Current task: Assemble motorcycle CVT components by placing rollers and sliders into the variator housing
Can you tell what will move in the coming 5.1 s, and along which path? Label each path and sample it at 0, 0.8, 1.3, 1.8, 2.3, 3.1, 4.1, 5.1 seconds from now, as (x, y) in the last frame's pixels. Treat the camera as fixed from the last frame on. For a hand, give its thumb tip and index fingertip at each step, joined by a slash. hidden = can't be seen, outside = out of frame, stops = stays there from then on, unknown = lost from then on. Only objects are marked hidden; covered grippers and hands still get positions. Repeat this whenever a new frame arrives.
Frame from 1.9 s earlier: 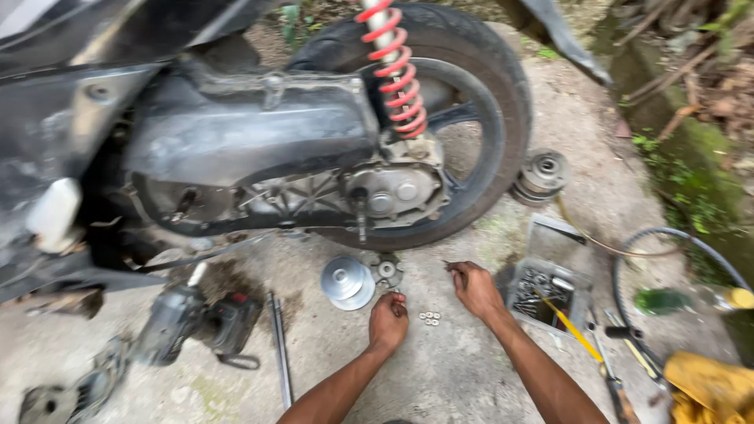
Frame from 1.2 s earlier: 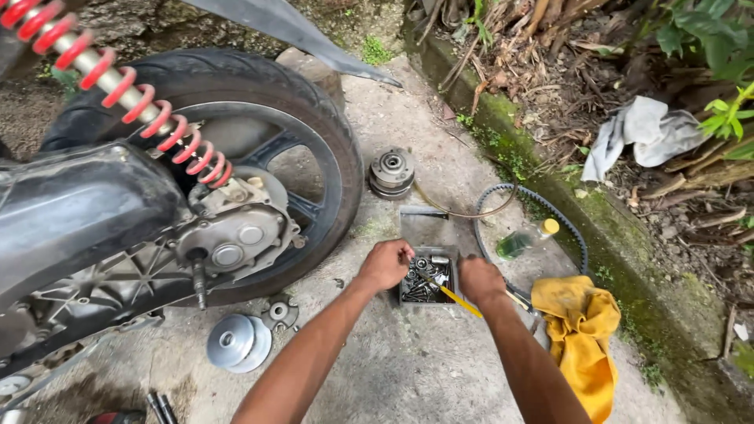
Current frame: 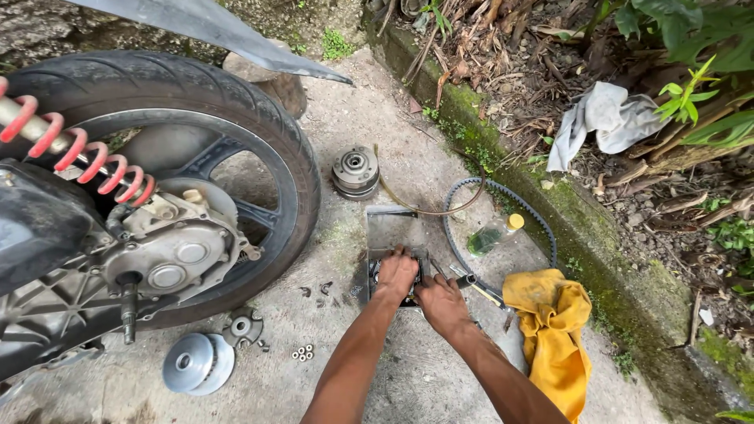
shiny metal sleeve bushing: (392, 261) (375, 254) (372, 280) (380, 291) (381, 285) stops
left hand: (407, 263)/(409, 262) (375, 257)/(374, 239) (379, 298)/(372, 266) (384, 301)/(386, 272) (385, 304)/(383, 274) (386, 295)/(388, 267) (388, 300)/(387, 267) (388, 304)/(391, 274)
right hand: (419, 298)/(419, 297) (434, 303)/(433, 304) (424, 300)/(423, 296) (404, 295)/(400, 290) (409, 299)/(403, 294) (413, 295)/(406, 292) (410, 293)/(406, 295) (419, 289)/(412, 287)

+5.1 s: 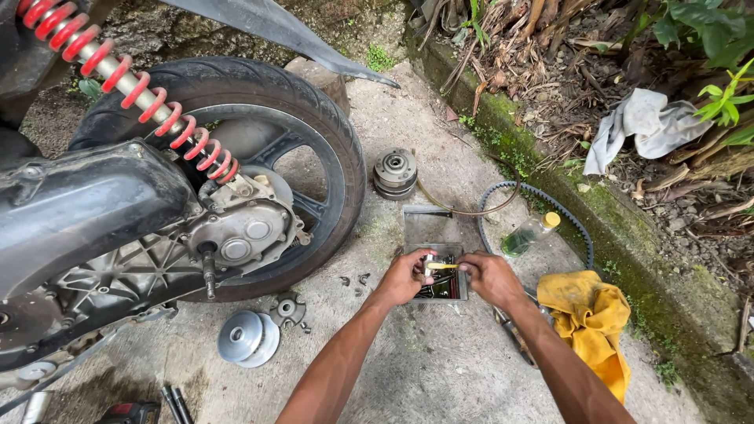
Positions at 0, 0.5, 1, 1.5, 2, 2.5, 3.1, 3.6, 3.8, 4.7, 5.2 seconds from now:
yellow toothbrush: (452, 266) (453, 268) (445, 273) (444, 281) (447, 278) (448, 273) (452, 261) (444, 273) (453, 265) (465, 281) (462, 256)
left hand: (431, 283)/(435, 256) (432, 282)/(436, 254) (433, 282)/(435, 254) (426, 276)/(430, 248) (429, 276)/(426, 251) (433, 277)/(428, 254) (433, 280)/(427, 258) (434, 280)/(431, 256) (434, 280)/(432, 254) (431, 275)/(423, 247) (433, 281)/(427, 254)
right hand: (462, 269)/(456, 268) (461, 269)/(456, 269) (456, 274)/(446, 275) (460, 273)/(431, 257) (460, 274)/(441, 264) (454, 276)/(453, 274) (458, 265)/(457, 263) (451, 274)/(447, 271) (458, 269)/(455, 265) (472, 285)/(472, 282) (473, 262)/(469, 256)

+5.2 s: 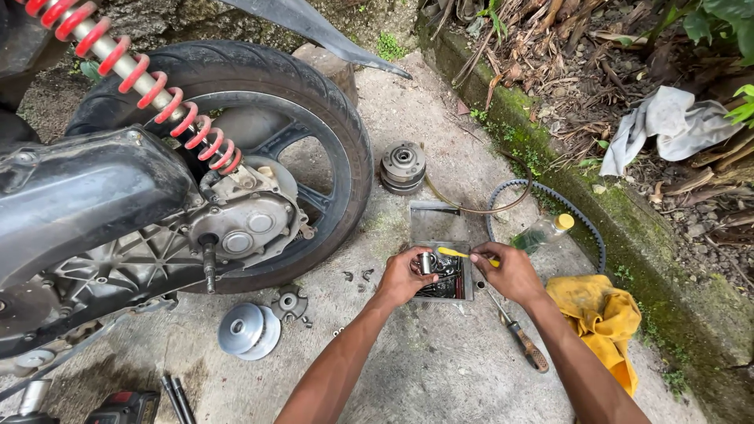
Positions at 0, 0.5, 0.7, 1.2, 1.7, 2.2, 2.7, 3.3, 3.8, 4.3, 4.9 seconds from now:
yellow toothbrush: (467, 256) (449, 264) (445, 266) (455, 260) (457, 257) (453, 259) (449, 260) (449, 265) (449, 264) (461, 257) (468, 252)
right hand: (477, 263)/(474, 256) (456, 265)/(452, 262) (451, 268)/(447, 264) (462, 262)/(458, 258) (464, 258)/(459, 256) (460, 261)/(456, 256) (457, 263)/(451, 260) (458, 269)/(454, 266) (457, 267)/(455, 265) (470, 261)/(467, 260) (475, 258)/(472, 252)

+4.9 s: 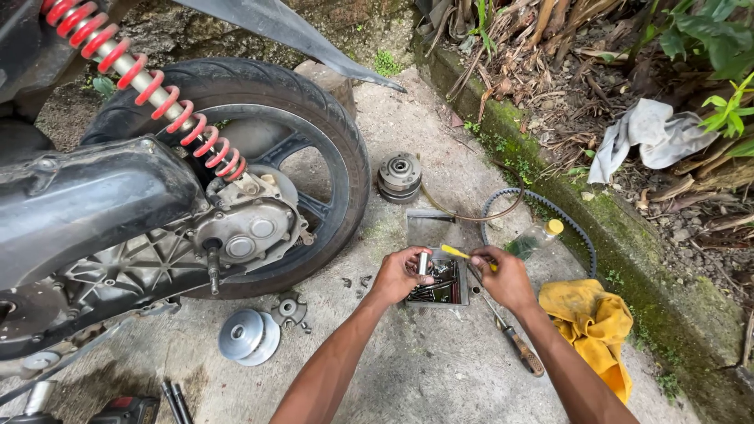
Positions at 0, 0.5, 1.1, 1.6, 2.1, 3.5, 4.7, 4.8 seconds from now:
yellow toothbrush: (468, 257) (446, 279) (451, 267) (445, 272) (444, 273) (446, 271) (448, 272) (452, 269)
shiny metal sleeve bushing: (423, 264) (427, 266) (428, 270) (431, 271) (435, 275) (430, 272) stops
left hand: (432, 282)/(429, 255) (434, 286)/(434, 254) (440, 287)/(434, 260) (441, 289)/(435, 261) (444, 293)/(439, 266) (439, 291)/(436, 262) stops
right hand: (474, 263)/(472, 257) (453, 283)/(449, 281) (459, 273)/(456, 270) (454, 275)/(451, 273) (450, 274)/(449, 272) (455, 273)/(452, 270) stops

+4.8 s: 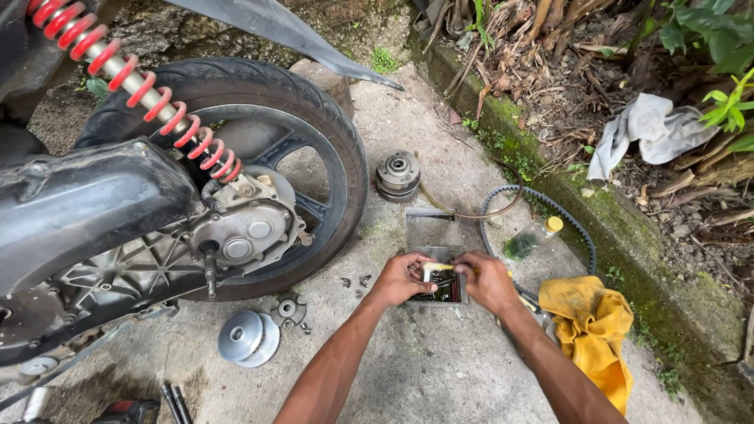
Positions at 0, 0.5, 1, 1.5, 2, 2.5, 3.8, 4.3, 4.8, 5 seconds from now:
yellow toothbrush: (452, 267) (445, 273) (465, 272) (456, 281) (440, 273) (443, 272) (459, 290) (437, 271) (428, 278) (434, 272)
shiny metal sleeve bushing: (426, 273) (430, 272) (419, 272) (421, 270) (420, 272) (421, 272) (419, 272) (413, 268) (418, 264) (419, 260)
left hand: (435, 290)/(433, 263) (439, 291)/(436, 260) (431, 289)/(423, 261) (430, 280)/(420, 261) (434, 280)/(425, 270) (430, 285)/(422, 273) (410, 259)/(414, 265) (404, 255)/(404, 258) (411, 254)/(404, 252) (411, 251)/(410, 251)
right hand: (457, 269)/(454, 267) (452, 273)/(450, 272) (472, 275)/(470, 273) (468, 287)/(463, 286) (448, 275)/(443, 273) (449, 275)/(444, 274) (467, 292)/(464, 293) (448, 279)/(446, 273) (428, 280)/(428, 302) (435, 282)/(435, 279)

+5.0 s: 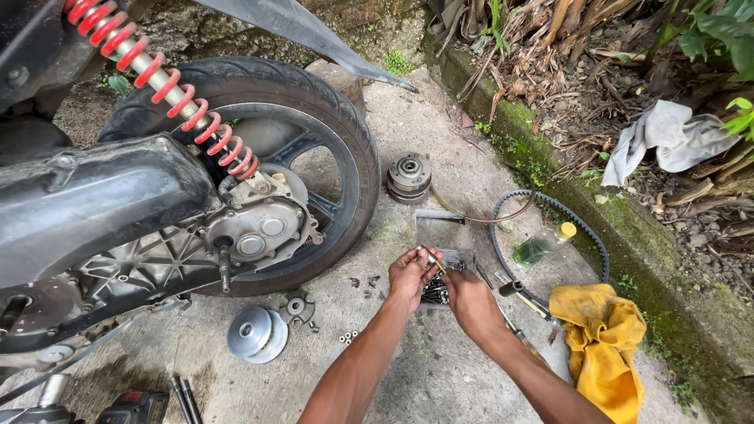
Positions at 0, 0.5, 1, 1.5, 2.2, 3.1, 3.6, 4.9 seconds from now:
yellow toothbrush: (444, 271) (445, 273) (457, 295) (448, 268) (448, 267) (445, 272) (435, 276) (440, 279)
left hand: (421, 250)/(421, 249) (417, 246)/(425, 246) (418, 244)/(429, 245) (416, 251)/(425, 247) (425, 242)/(434, 239) (416, 236)/(433, 245) (415, 233)/(421, 245) (413, 242)/(416, 246)
right hand: (445, 280)/(444, 278) (444, 274)/(447, 299) (449, 271)/(442, 289) (451, 276)/(457, 277) (450, 275)/(449, 272) (446, 278)/(443, 293) (441, 280)/(436, 305) (443, 285)/(452, 283)

